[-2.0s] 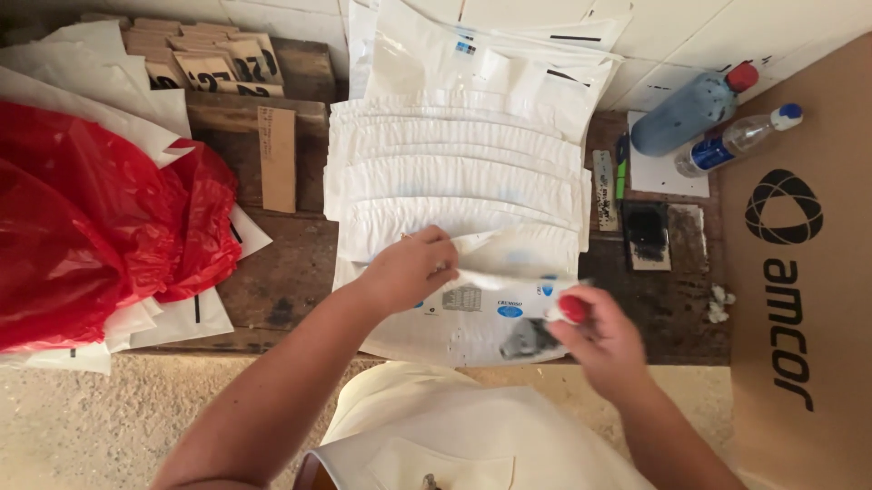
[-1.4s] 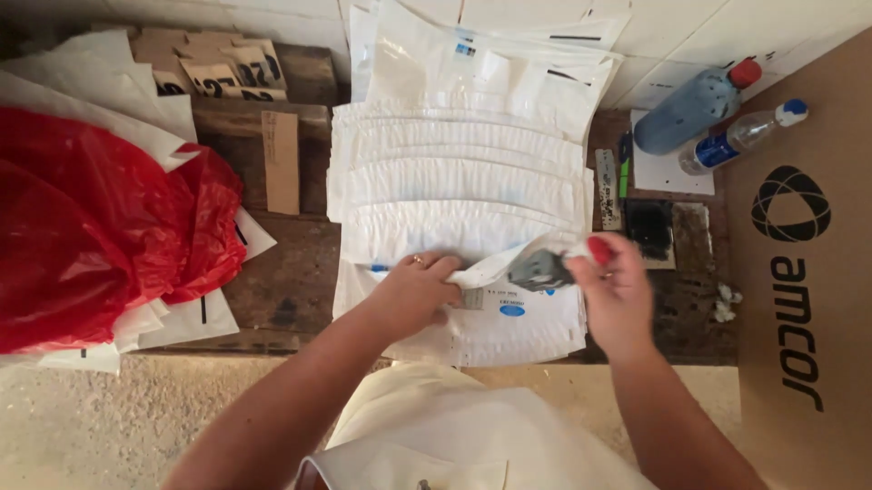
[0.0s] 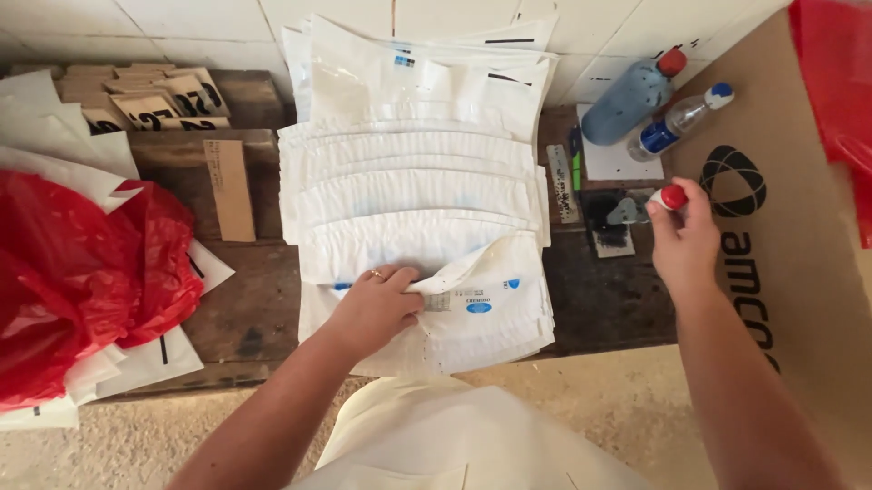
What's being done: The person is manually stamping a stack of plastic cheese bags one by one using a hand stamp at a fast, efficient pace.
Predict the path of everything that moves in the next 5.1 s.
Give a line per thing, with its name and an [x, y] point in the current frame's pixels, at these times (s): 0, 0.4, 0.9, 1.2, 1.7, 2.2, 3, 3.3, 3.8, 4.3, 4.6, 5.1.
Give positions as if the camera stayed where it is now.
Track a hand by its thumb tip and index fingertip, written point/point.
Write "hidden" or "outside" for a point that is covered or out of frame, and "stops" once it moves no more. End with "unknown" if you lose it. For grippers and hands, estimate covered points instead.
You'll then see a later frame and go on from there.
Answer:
hand stamp with red knob: [644, 207] [628, 195] [610, 230] [505, 311] [477, 276] [553, 289] [531, 313] [488, 288] [518, 259] [542, 303] [523, 317] [490, 261]
white printed cheese bag: [436, 264] [434, 266] [434, 257] [433, 252] [425, 246] [425, 246] [425, 246] hidden hidden hidden hidden hidden
white printed cheese bag: hidden hidden hidden [432, 323] [432, 323] [432, 323] [424, 290] [420, 257] [429, 255] [432, 246] [421, 228] [421, 228]
white printed cheese bag: hidden hidden hidden hidden hidden hidden hidden [431, 327] [431, 327] [431, 327] [431, 279] [439, 273]
left hand: [410, 318]/[411, 311] [408, 326]/[411, 314] [415, 304]/[415, 302] [421, 282]/[417, 275] [424, 331]/[425, 314] [422, 329]/[428, 304] [422, 296]/[418, 298] [429, 272]/[423, 273] [412, 333]/[432, 309] [421, 317]/[425, 299] [424, 281]/[420, 285] [412, 330]/[427, 309]
right hand: [655, 207]/[672, 183] [635, 193]/[654, 171] [635, 229]/[651, 206] [505, 323]/[524, 288] [474, 284]/[492, 255] [572, 293]/[594, 263] [544, 319]/[559, 287] [486, 299]/[512, 268] [529, 258]/[552, 235] [569, 302]/[583, 276] [534, 322]/[546, 289] [495, 264]/[515, 235]

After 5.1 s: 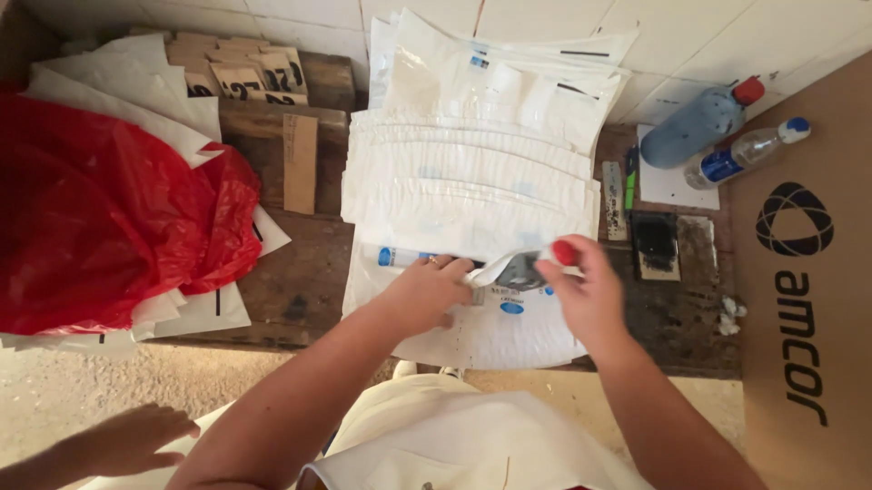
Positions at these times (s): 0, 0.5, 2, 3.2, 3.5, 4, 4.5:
hand stamp with red knob: [537, 264] [520, 298] [594, 307] [587, 338] [521, 280] [549, 255] [577, 262]
white printed cheese bag: [484, 269] [476, 250] [480, 247] hidden hidden hidden hidden
white printed cheese bag: hidden hidden [474, 325] [470, 276] [479, 233] [465, 224] [465, 224]
left hand: [448, 322]/[465, 303] [466, 268]/[465, 267] [398, 255]/[398, 227] [457, 281]/[429, 278] [412, 208]/[421, 195] [451, 326]/[460, 304] [440, 334]/[442, 317]
right hand: [542, 267]/[565, 241] [510, 311]/[533, 286] [612, 306]/[633, 282] [604, 346]/[628, 320] [514, 285]/[538, 267] [575, 233]/[572, 230] [613, 247]/[609, 245]

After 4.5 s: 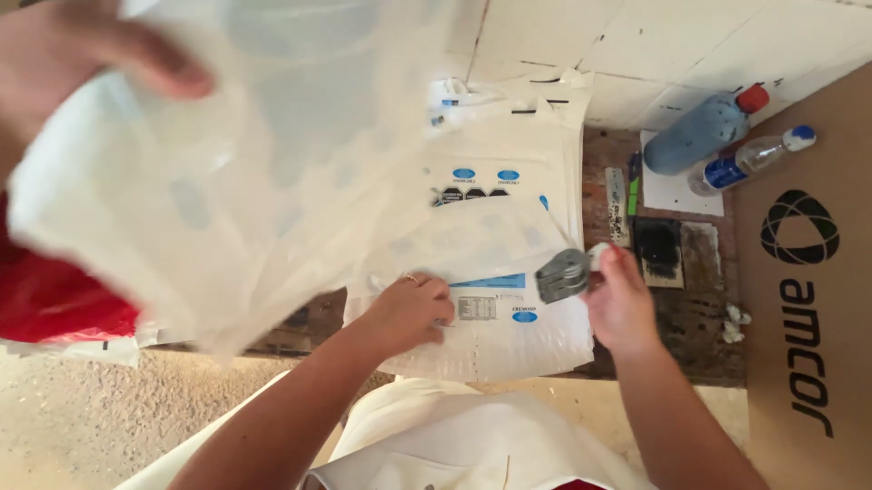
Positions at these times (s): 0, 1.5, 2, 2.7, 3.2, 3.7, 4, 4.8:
hand stamp with red knob: [578, 269] [691, 219] [521, 296] [561, 333] [548, 299] [607, 336] [536, 322] [612, 335]
white printed cheese bag: [471, 313] [471, 313] [471, 313] [466, 290] [464, 245] [463, 226] hidden hidden
white printed cheese bag: hidden hidden hidden [462, 331] [462, 331] [462, 324] [467, 244] [461, 229]
left hand: [440, 340]/[442, 323] [457, 280]/[446, 227] [424, 353]/[443, 320] [439, 285]/[435, 293] [465, 268]/[471, 241] [453, 316]/[453, 315] [435, 223]/[426, 206] [442, 307]/[449, 312]
right hand: [614, 254]/[610, 252] [710, 220]/[734, 204] [519, 307]/[537, 280] [567, 346]/[588, 314] [552, 313]/[579, 285] [631, 340]/[654, 317] [531, 337]/[559, 309] [638, 339]/[661, 314]

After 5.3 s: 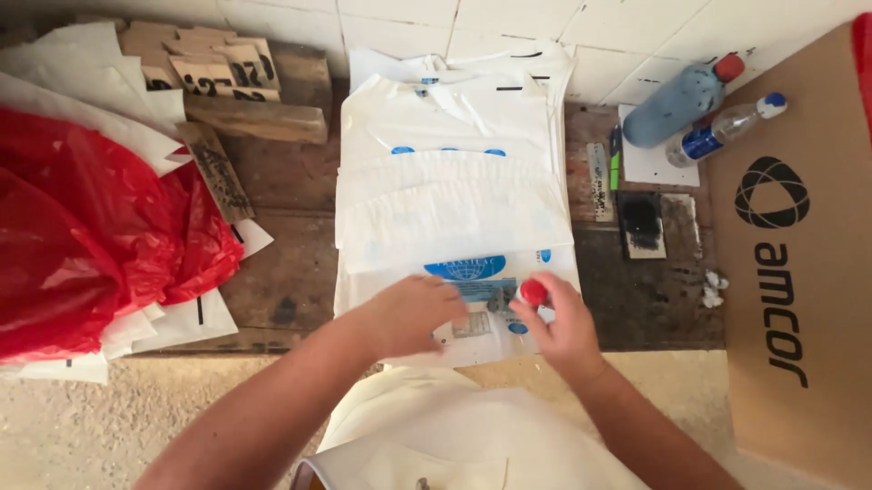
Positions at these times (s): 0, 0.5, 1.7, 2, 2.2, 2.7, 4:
hand stamp with red knob: [518, 295] [670, 238] [639, 233] [531, 263] [514, 267] [593, 261] [518, 266]
white printed cheese bag: [461, 313] [464, 311] [463, 215] [454, 209] [454, 209] [454, 209] hidden
white printed cheese bag: hidden hidden [463, 291] [463, 291] [463, 291] [463, 291] [457, 238]
left hand: [440, 348]/[460, 320] [422, 338]/[423, 330] [374, 188]/[367, 171] [444, 310]/[450, 295] [407, 325]/[418, 294] [417, 295]/[414, 290] [459, 265]/[460, 261]
right hand: [513, 305]/[530, 277] [691, 246]/[715, 224] [667, 234]/[687, 206] [531, 273]/[554, 240] [507, 275]/[526, 248] [618, 263]/[638, 238] [512, 275]/[534, 248]

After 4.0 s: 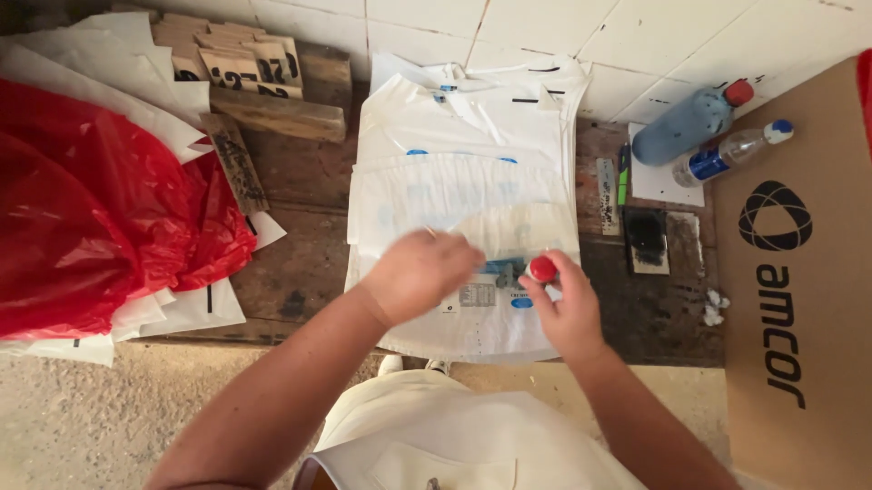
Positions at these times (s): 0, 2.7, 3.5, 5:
hand stamp with red knob: [526, 272] [559, 282] [576, 286] [602, 303]
flat wooden block: [236, 163] [236, 163] [270, 174] [280, 181]
white printed cheese bag: [470, 240] [465, 220] [465, 220] hidden
white printed cheese bag: [470, 305] [470, 305] [470, 305] [469, 250]
left hand: [470, 267]/[471, 263] [530, 363]/[434, 383] [295, 224]/[291, 212] [437, 234]/[435, 234]
right hand: [520, 281]/[543, 255] [575, 284]/[595, 265] [593, 287]/[616, 270] [624, 306]/[639, 288]

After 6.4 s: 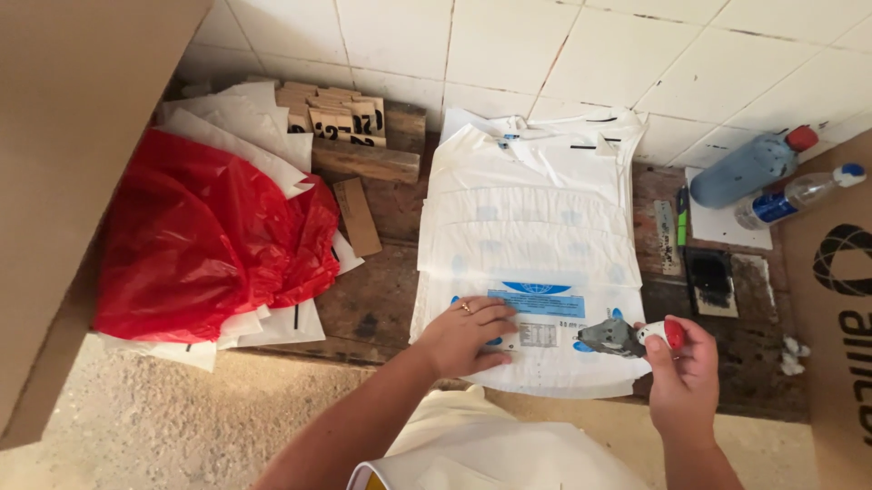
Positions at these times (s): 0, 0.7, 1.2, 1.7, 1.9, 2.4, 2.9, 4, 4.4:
hand stamp with red knob: [631, 338] [671, 322] [782, 272] [749, 258] [745, 260] [748, 255] [760, 258] [725, 315] [726, 327]
left hand: [508, 357]/[514, 329] [516, 354]/[514, 315] [518, 349]/[516, 313] [518, 343]/[518, 311] [518, 343]/[518, 311] [517, 342]/[518, 312] [513, 342]/[515, 312] [500, 364]/[516, 346] [523, 325]/[521, 325]
right hand: [656, 340]/[670, 319] [695, 323]/[708, 303] [787, 277]/[821, 259] [757, 261]/[775, 241] [754, 260]/[770, 241] [754, 255]/[771, 237] [777, 258]/[796, 245] [763, 319]/[766, 306] [765, 330]/[767, 314]

